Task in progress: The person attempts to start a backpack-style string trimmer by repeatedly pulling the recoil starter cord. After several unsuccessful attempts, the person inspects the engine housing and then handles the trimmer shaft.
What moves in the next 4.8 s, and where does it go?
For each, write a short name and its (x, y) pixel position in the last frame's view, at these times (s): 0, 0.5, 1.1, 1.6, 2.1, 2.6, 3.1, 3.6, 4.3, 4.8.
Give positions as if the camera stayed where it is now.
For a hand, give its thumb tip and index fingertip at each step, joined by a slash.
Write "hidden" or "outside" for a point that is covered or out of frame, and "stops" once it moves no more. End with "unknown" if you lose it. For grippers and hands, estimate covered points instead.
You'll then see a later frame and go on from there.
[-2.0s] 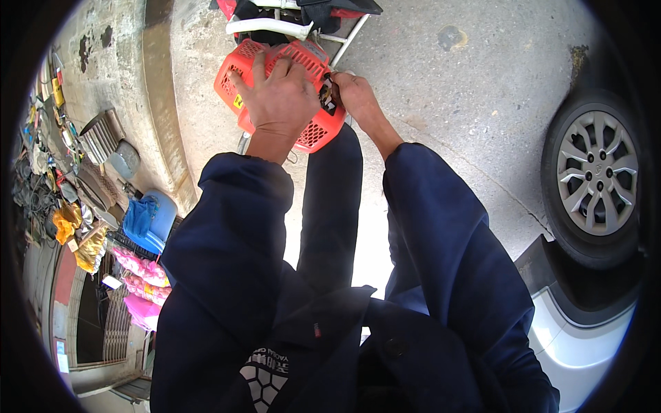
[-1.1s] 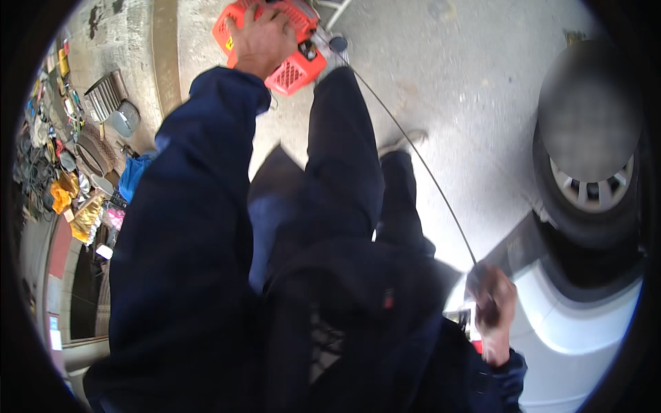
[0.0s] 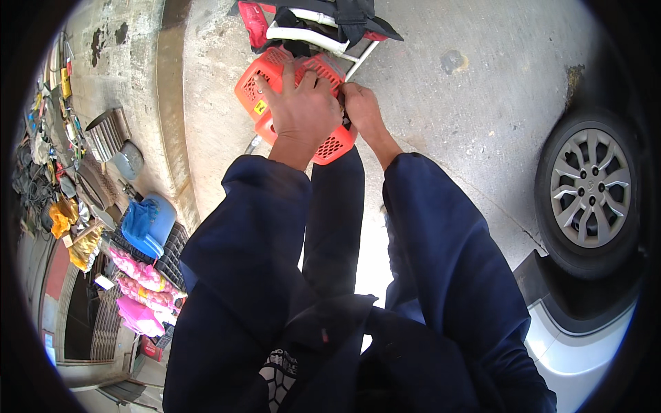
orange backpack string trimmer: (295, 103) (309, 108) (302, 102) (301, 101) (310, 107) (305, 100) (305, 97) (315, 96) (314, 97) (317, 92)
recoil starter cord handle: (345, 99) outside (356, 99) (348, 93) outside (358, 95) (353, 95) (514, 339) (380, 101) hidden
left hand: (324, 96)/(318, 84) (325, 88)/(319, 81) (326, 85)/(318, 75) (326, 87)/(320, 75) (351, 68)/(343, 61) (331, 83)/(323, 72) (333, 86)/(326, 76) (333, 77)/(327, 66) (354, 86)/(341, 74) (371, 85)/(361, 78)
right hand: (349, 89)/(341, 99) (535, 395)/(519, 388) (359, 86)/(349, 104) (352, 81)/(345, 89) (519, 405)/(533, 386) (363, 85)/(351, 92) (352, 86)/(350, 92) (519, 336)/(508, 340) (381, 92)/(375, 105) (403, 102)/(403, 106)

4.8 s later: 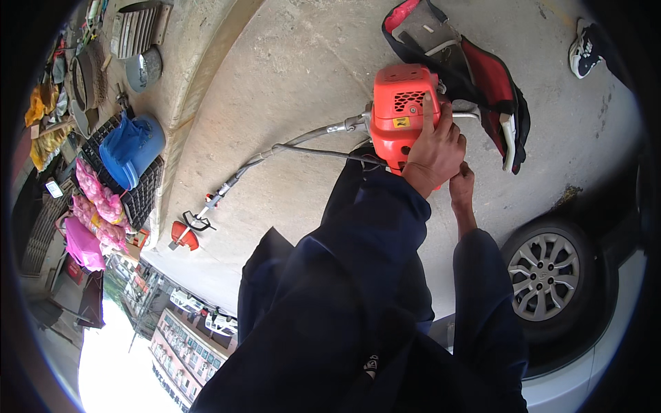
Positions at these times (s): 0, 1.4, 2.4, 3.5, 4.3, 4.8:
orange backpack string trimmer: (408, 122) (427, 120) (413, 125) (408, 130) stops
left hand: (456, 147)/(450, 136) (363, 250)/(369, 244) (387, 238)/(395, 229) (372, 160)/(373, 150) (376, 154)/(375, 155) (375, 153)/(375, 151)
right hand: (452, 159)/(447, 160) (429, 96)/(462, 72) (418, 94)/(447, 75) (435, 145)/(445, 111) (446, 161)/(448, 134) (444, 162)/(447, 133)

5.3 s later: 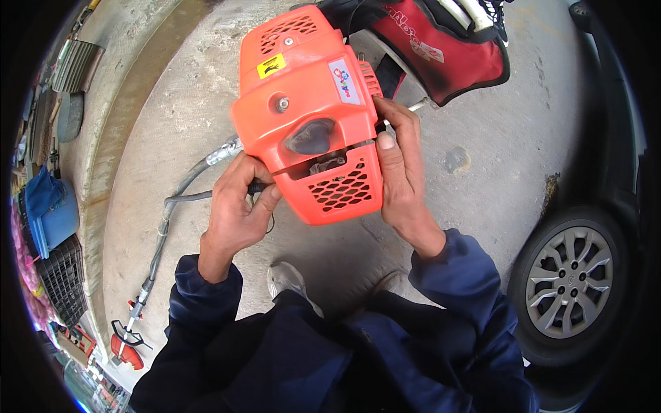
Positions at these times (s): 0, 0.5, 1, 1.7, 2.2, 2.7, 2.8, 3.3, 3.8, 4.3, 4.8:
left hand: (280, 186)/(269, 184) (283, 185)/(273, 182) (283, 192)/(274, 183) (285, 191)/(278, 181) (288, 193)/(279, 181) (286, 198)/(280, 180) (285, 201)/(279, 180) (291, 208)/(281, 179) (313, 219)/(286, 179) stops
right hand: (384, 134)/(377, 101) (389, 128)/(379, 98) (388, 132)/(379, 99) (391, 130)/(378, 101) (392, 130)/(380, 101) (397, 126)/(382, 98) (399, 126)/(382, 99) (400, 128)/(384, 101) stops

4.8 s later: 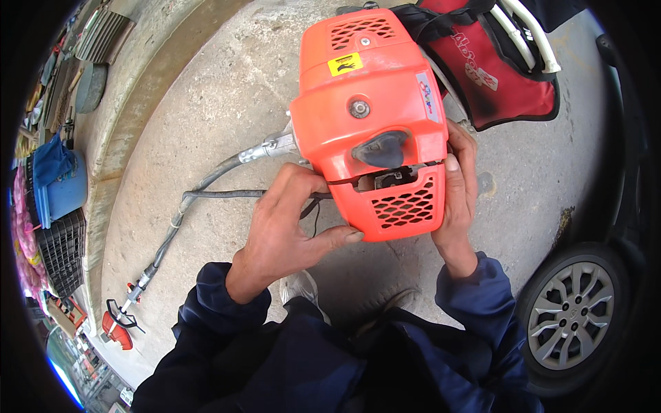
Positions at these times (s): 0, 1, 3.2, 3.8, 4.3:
orange backpack string trimmer: (370, 122) (368, 122) (377, 120) (402, 120) (377, 113)
left hand: (352, 233)/(330, 191) (352, 233)/(334, 190) (143, 249)/(150, 249) (133, 222)/(141, 223) (120, 238)/(128, 239)
right hand: (455, 157)/(438, 122) (453, 161)/(440, 125) (527, 141)/(507, 151) (463, 133)/(480, 121) (438, 69)/(451, 95)

